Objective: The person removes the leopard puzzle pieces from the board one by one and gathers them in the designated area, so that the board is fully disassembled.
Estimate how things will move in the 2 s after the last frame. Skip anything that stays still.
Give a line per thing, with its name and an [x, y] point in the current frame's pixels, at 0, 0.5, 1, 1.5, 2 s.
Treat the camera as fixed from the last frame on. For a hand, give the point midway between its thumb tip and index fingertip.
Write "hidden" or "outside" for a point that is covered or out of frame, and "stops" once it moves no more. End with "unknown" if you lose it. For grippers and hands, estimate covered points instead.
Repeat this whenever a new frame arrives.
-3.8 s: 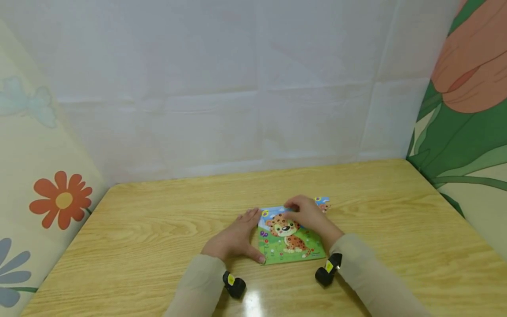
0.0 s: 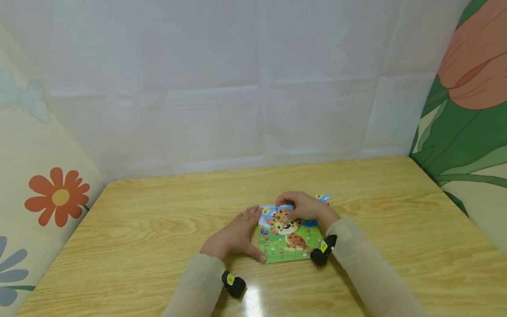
puzzle piece with spotted leopard forehead: [284, 213] [284, 213] [284, 213] [286, 209] [295, 204]
right hand: [263, 212] [264, 208] [263, 209] [267, 202] [276, 197]

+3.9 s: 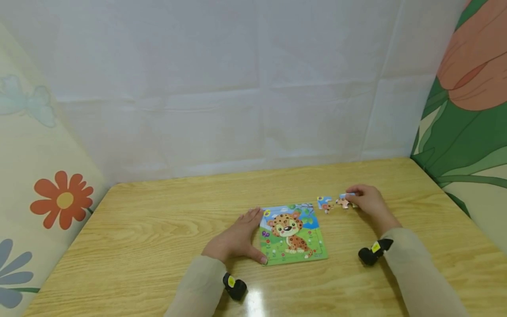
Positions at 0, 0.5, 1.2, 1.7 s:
right hand: [328, 193] [326, 193] [320, 186] unknown

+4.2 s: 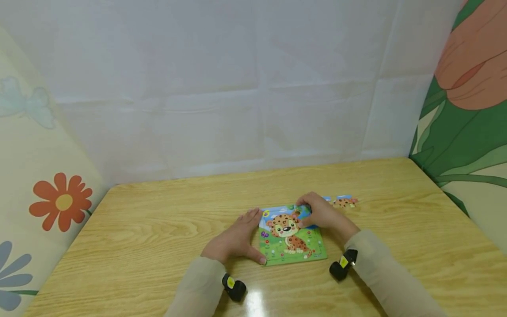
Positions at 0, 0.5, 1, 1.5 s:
puzzle piece with green leaves and blue sky: [303, 212] [302, 211] [303, 209] [311, 200]
right hand: [280, 214] [279, 212] [282, 204] [292, 198]

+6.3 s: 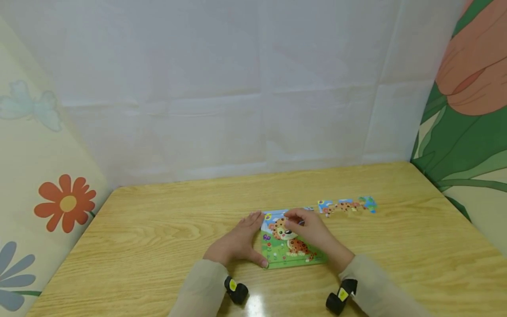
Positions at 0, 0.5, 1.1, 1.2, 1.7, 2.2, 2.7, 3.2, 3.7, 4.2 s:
right hand: [267, 218] [257, 229] [256, 235] [256, 235] [257, 235] [257, 235] [257, 234] [256, 233] [254, 230] [260, 223]

